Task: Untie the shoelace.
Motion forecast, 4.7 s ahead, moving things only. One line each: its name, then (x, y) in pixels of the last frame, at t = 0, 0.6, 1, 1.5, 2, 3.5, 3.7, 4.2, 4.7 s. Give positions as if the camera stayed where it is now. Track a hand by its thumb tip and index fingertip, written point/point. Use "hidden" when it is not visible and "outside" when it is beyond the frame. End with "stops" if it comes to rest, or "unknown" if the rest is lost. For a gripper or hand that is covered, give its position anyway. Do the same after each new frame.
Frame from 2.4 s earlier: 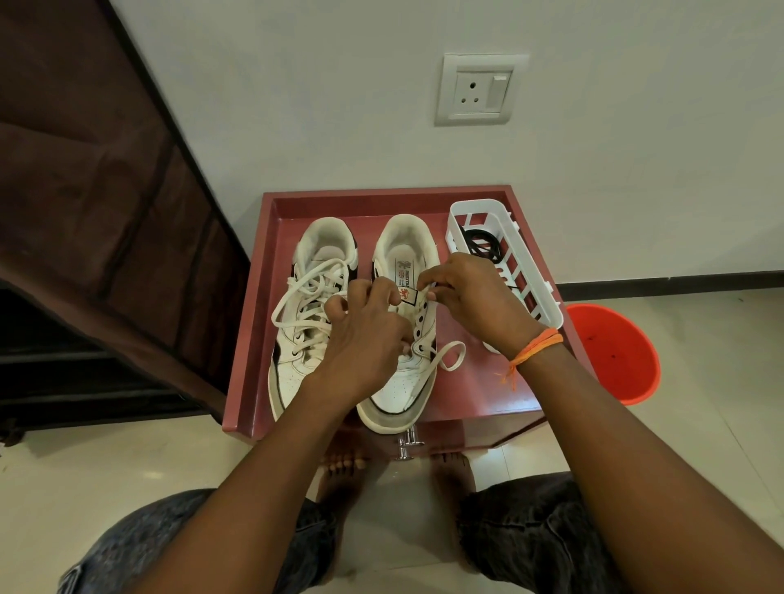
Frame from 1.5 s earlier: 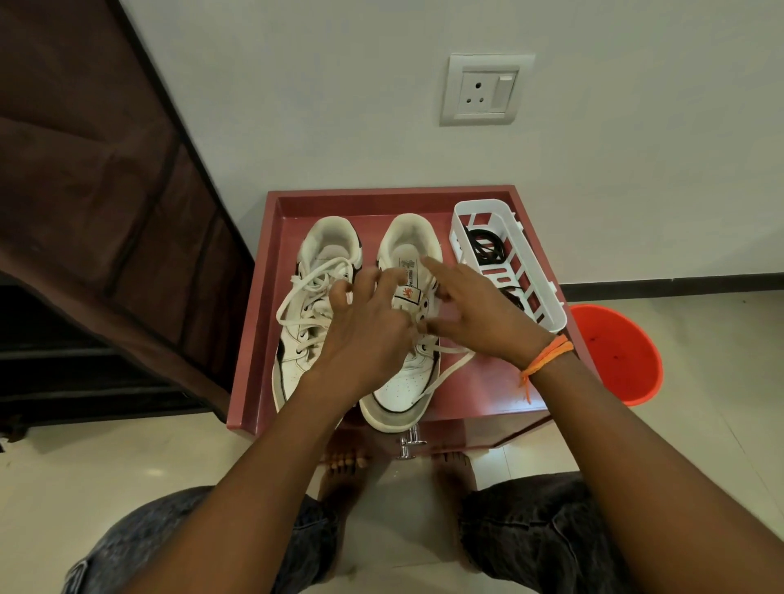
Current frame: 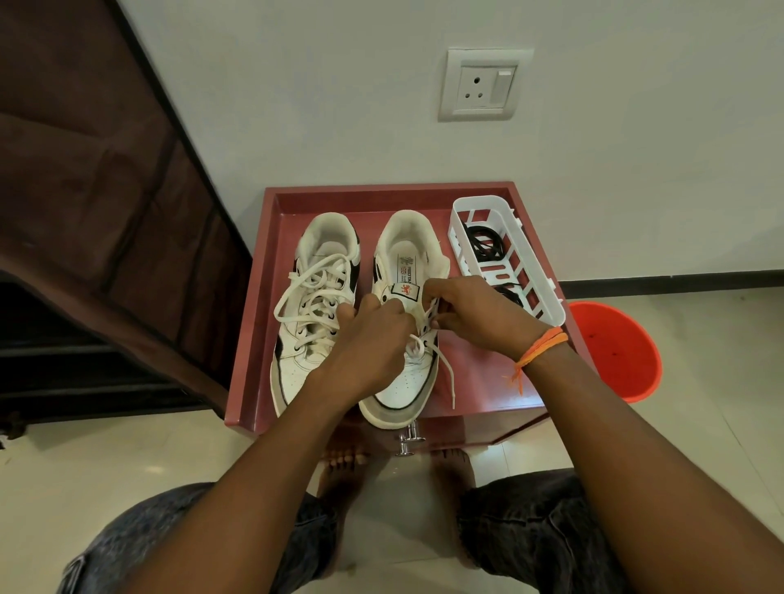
white shoelace: (428, 343) (387, 327) (421, 331) (391, 328) (371, 332) (403, 309) (407, 323) (408, 324) (414, 298)
left hand: (385, 331)/(408, 327) (340, 294)/(364, 271) (403, 332)/(413, 312) (362, 290)/(378, 290) (350, 260)/(371, 265) (401, 323)/(395, 340) (400, 318)/(389, 336) (395, 314)/(387, 326) (431, 307)/(428, 305)
right hand: (434, 323)/(427, 308) (431, 334)/(427, 311) (432, 349)/(425, 314) (426, 349)/(427, 315) (385, 324)/(394, 327) (422, 342)/(416, 321) (423, 343)/(415, 321) (427, 354)/(421, 331) (414, 336)/(393, 266)

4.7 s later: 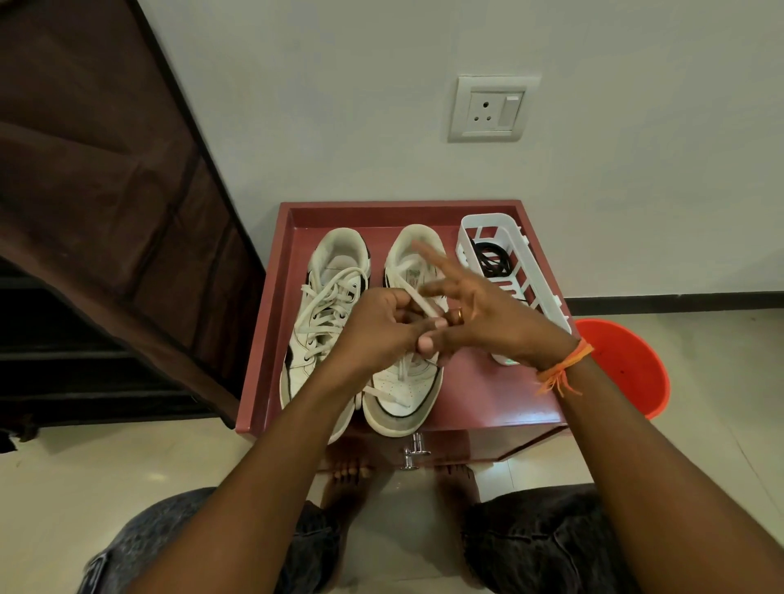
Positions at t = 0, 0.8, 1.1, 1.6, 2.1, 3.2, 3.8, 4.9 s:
white shoelace: (423, 312) (447, 358) (397, 354) (459, 352) (428, 352) (431, 347) (471, 357) (486, 364)
left hand: (439, 321)/(436, 320) (374, 352)/(379, 325) (388, 367)/(382, 348) (389, 381)/(379, 372) (409, 398)/(385, 373) (399, 399)/(374, 350) (401, 403)/(373, 352) (407, 444)/(391, 415)
right hand: (422, 349)/(403, 281) (462, 350)/(474, 335) (400, 349)/(403, 348) (474, 347)/(481, 358) (432, 352)/(427, 354) (438, 345)/(433, 333) (491, 346)/(488, 338) (398, 367)/(405, 355)

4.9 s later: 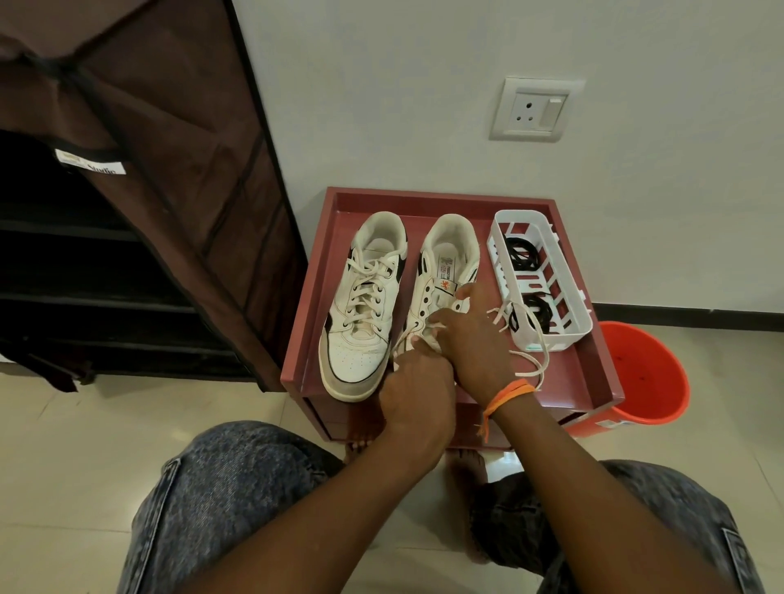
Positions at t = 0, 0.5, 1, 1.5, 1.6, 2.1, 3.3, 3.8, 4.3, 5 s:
white shoelace: (508, 343) (524, 337) (491, 335) (527, 334) (482, 322) (529, 336) (533, 342) (521, 359) (513, 363) (499, 333)
left hand: (429, 408)/(417, 381) (456, 374)/(437, 344) (441, 376)/(430, 327) (444, 383)/(432, 336) (440, 376)/(428, 329) (443, 378)/(443, 353) (443, 361)/(446, 325) (452, 373)/(460, 329) (506, 400)/(521, 359) (485, 347)/(500, 340)
right hand: (427, 338)/(434, 329) (469, 335)/(456, 329) (511, 320)/(504, 327) (478, 331)/(472, 324) (502, 324)/(496, 317) (457, 331)/(455, 329) (468, 332)/(464, 329) (522, 330)/(535, 327) (518, 357)/(521, 361) (499, 356)/(497, 356)

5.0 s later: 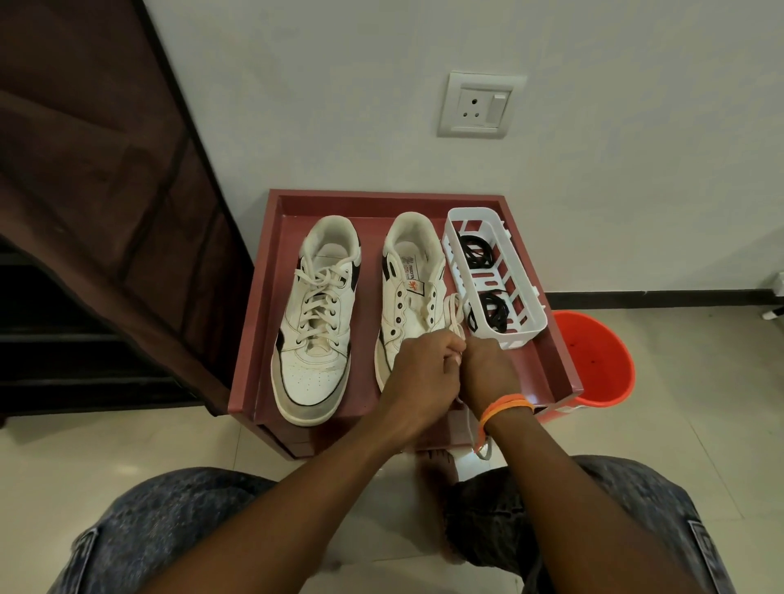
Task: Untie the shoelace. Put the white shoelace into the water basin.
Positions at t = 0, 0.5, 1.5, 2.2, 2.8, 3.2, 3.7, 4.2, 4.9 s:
white sneaker: (412, 306) (412, 306) (403, 310) (389, 256) (370, 246) stops
white sneaker: (317, 318) (317, 318) (322, 314) (341, 339) stops
white shoelace: (461, 337) (447, 293) (397, 274) stops
white shoelace: (318, 306) (318, 306) (318, 306) (318, 306) (326, 290) (329, 300) (327, 303) (314, 304) (302, 308)
left hand: (448, 354)/(462, 345) (401, 300)/(415, 292) (347, 324)/(303, 311) (346, 310)/(316, 284) (253, 268)/(268, 280) (290, 376)/(295, 381) (332, 283)/(341, 274) (309, 281)/(328, 276) (313, 287)/(328, 279)
right hand: (462, 359)/(460, 359) (463, 277)/(459, 285) (381, 386)/(423, 312) (375, 299)/(385, 268) (384, 274)/(385, 261) (426, 261)/(420, 260) (385, 290)/(379, 288) (338, 295)/(337, 288) (335, 285)/(336, 285)

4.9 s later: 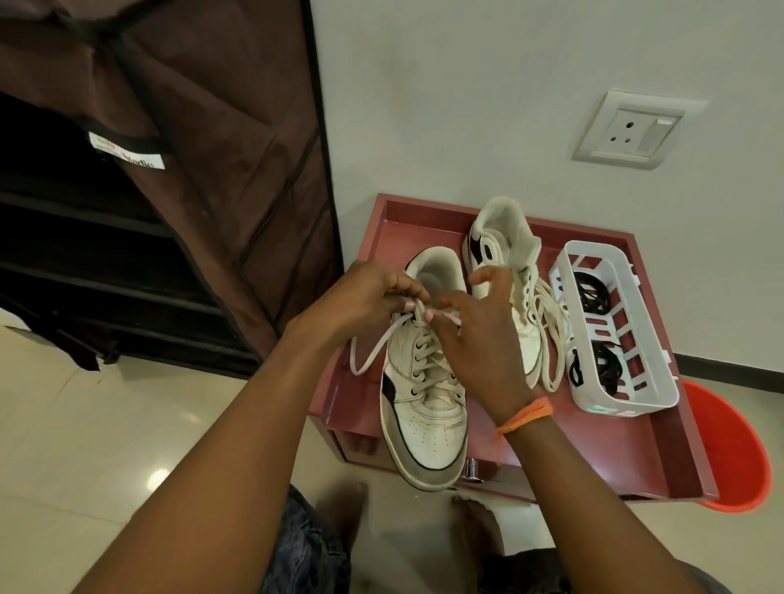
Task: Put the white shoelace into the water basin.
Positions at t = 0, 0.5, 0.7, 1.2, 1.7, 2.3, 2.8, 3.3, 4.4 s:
white shoelace: (426, 343) (439, 340) (432, 346) (439, 342) (428, 346) (436, 346) (433, 347) (443, 350) (432, 344)
left hand: (412, 303)/(428, 299) (412, 303)/(425, 301) (411, 299)/(425, 295) (418, 302)/(426, 298) (418, 302)/(426, 297) (419, 303)/(427, 299) (418, 303)/(426, 300) (423, 304)/(433, 302) (436, 280)/(426, 280)
right hand: (437, 307)/(438, 307) (501, 317)/(498, 327) (444, 308)/(449, 302) (509, 310)/(506, 315) (436, 316)/(436, 314) (456, 312)/(458, 292) (447, 311)/(445, 308) (525, 332)/(517, 340) (447, 364)/(454, 359)

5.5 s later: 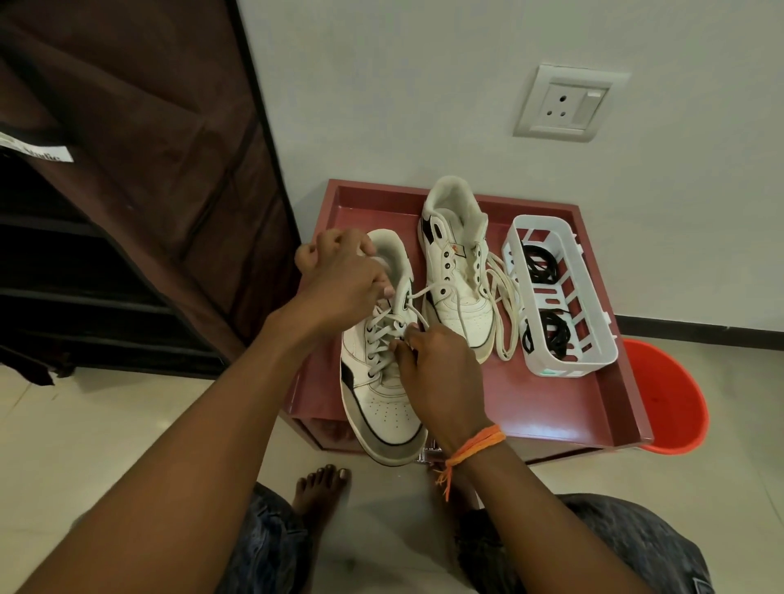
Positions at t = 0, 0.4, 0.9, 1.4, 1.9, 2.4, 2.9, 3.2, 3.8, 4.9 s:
white shoelace: (388, 326) (382, 311) (384, 321) (375, 315) (391, 331) (383, 321) (388, 321) (383, 310) (380, 306) (394, 329)
left hand: (391, 281)/(388, 295) (308, 254)/(314, 238) (368, 259)/(367, 277) (310, 281)/(314, 283) (382, 299)/(379, 320) (383, 273)/(371, 297) (385, 266)/(389, 276) (341, 270)/(344, 262) (307, 241)/(324, 228) (388, 291)/(399, 298)
right hand: (400, 338)/(410, 352) (399, 336)/(413, 356) (400, 334)/(412, 352) (397, 335)/(415, 358) (391, 349)/(416, 361) (395, 344)/(413, 358) (396, 343)/(414, 355) (395, 341)/(412, 352) (394, 341)/(412, 353) (509, 289)/(498, 290)

